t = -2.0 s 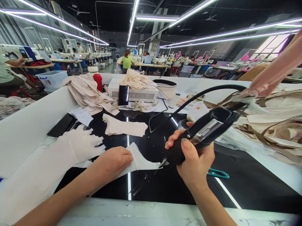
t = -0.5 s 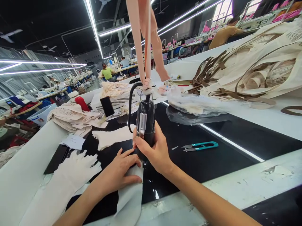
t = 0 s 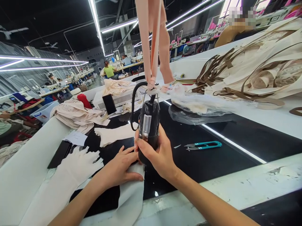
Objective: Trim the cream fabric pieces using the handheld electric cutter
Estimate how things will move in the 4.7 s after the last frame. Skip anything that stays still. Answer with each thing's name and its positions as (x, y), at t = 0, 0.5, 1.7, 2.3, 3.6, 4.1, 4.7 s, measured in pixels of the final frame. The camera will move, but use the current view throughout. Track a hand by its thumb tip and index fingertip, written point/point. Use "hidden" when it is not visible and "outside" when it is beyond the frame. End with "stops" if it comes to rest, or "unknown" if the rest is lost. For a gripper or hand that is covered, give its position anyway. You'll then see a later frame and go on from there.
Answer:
black handheld electric cutter: (149, 129) (150, 130) (163, 133) (153, 121) (154, 119) (163, 116) (157, 122)
left hand: (141, 180)/(144, 167) (141, 180)/(143, 158) (126, 164)/(132, 166) (130, 169)/(134, 169) (131, 170)/(136, 170) (135, 171)/(138, 173) (134, 175)/(140, 175)
right hand: (135, 138)/(142, 134) (133, 141)/(142, 137) (137, 143)/(145, 139) (127, 129)/(135, 123) (124, 130)/(131, 120) (132, 129)/(140, 119) (127, 133)/(134, 123)

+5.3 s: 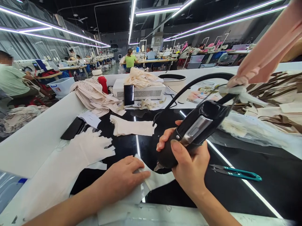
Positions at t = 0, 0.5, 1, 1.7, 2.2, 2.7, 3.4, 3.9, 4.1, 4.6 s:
black handheld electric cutter: (194, 132) (226, 141) (212, 140) (196, 138) (208, 128) (223, 120) stops
cream fabric piece: (136, 188) (143, 179) (143, 179) (142, 176) (146, 180) (140, 149) (136, 128) stops
cream fabric piece: hidden hidden hidden hidden hidden hidden hidden (74, 165) (74, 165) (68, 171)
left hand: (138, 173)/(147, 174) (156, 181)/(158, 182) (152, 181)/(159, 180) (151, 182)/(158, 181) (147, 168)/(148, 172) (137, 122)/(139, 119) (129, 123)/(126, 119) (91, 139)/(89, 141) (88, 140)/(86, 144) (88, 135)/(92, 138)
right hand: (170, 136)/(176, 126) (192, 146)/(198, 132) (177, 142)/(187, 138) (166, 138)/(178, 134) (179, 139)/(187, 129) unknown

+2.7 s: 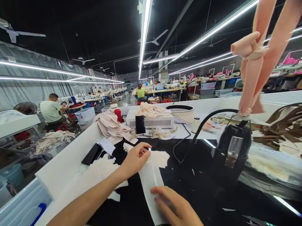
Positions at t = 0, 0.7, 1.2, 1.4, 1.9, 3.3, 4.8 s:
cream fabric piece: (152, 182) (147, 158) stops
cream fabric piece: hidden hidden (90, 191) (90, 191) (84, 196) (136, 201) (150, 201)
left hand: (148, 152)/(150, 150) (141, 153)/(138, 148) (105, 166)/(102, 168) (102, 168)/(100, 171) (102, 161)/(106, 165) (148, 177)/(142, 188) outside

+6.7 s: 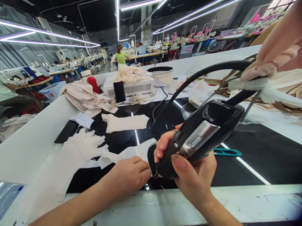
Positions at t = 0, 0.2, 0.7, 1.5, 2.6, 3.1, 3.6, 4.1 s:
black handheld electric cutter: (199, 138) (197, 139) (196, 136) (190, 137) (192, 136) (195, 134) (195, 133) (195, 130)
left hand: (148, 171)/(144, 179) (147, 170)/(146, 178) (149, 173)/(149, 176) (142, 168)/(143, 176) (144, 172)/(151, 175) (146, 176)/(148, 170) stops
right hand: (171, 155)/(177, 135) (170, 154)/(176, 132) (169, 150)/(177, 132) (167, 150)/(173, 137) (165, 150)/(174, 136) (164, 148)/(172, 133) (161, 145)/(172, 135) (163, 144)/(173, 133)

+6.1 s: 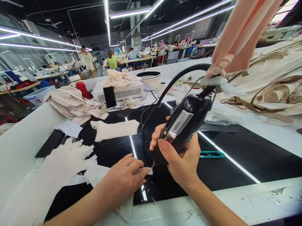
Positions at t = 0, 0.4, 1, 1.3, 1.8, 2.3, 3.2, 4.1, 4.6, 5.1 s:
black handheld electric cutter: (181, 127) (183, 127) (188, 126) (184, 127) (186, 131) (188, 133) (172, 130) (181, 135) (187, 133) (190, 139)
left hand: (146, 175)/(149, 171) (146, 175)/(149, 170) (145, 174)/(148, 169) (146, 174)/(148, 170) (146, 173)/(148, 169) (138, 179)/(141, 176) (135, 179)/(141, 177) (135, 180)/(141, 178) (134, 179)/(141, 179) (130, 182)/(136, 178)
right hand: (153, 135)/(166, 130) (155, 134)/(166, 125) (155, 133)/(169, 126) (154, 134)/(166, 127) (160, 140)/(170, 129) (159, 140)/(170, 132) (146, 137)/(157, 131) (153, 142)/(163, 128) (159, 143)/(170, 127) (158, 146)/(170, 140)

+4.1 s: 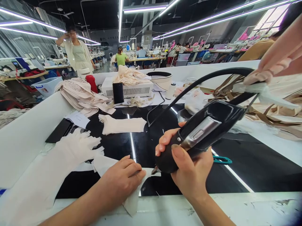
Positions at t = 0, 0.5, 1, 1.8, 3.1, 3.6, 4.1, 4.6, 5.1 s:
black handheld electric cutter: (201, 135) (207, 135) (209, 141) (217, 150) (177, 133) (170, 130) (178, 129) (212, 139) (208, 146)
cream fabric piece: (124, 175) (124, 174) (125, 174) (123, 170) (125, 172) (127, 171) (127, 171) (125, 168) (124, 169)
left hand: (139, 175)/(145, 174) (138, 174)/(145, 175) (135, 176)/(140, 173) (147, 193)/(145, 174) (154, 199)/(147, 178) (153, 199)/(147, 179) (153, 200)/(149, 179) (125, 165)/(132, 165) (127, 167)/(130, 168)
right hand: (171, 139)/(178, 127) (176, 141)/(186, 127) (176, 144)/(184, 140) (174, 152)/(191, 144) (148, 136)/(162, 133) (144, 133)/(157, 130) (149, 133)/(161, 129) (178, 146)/(183, 134) (178, 152)/(182, 144)

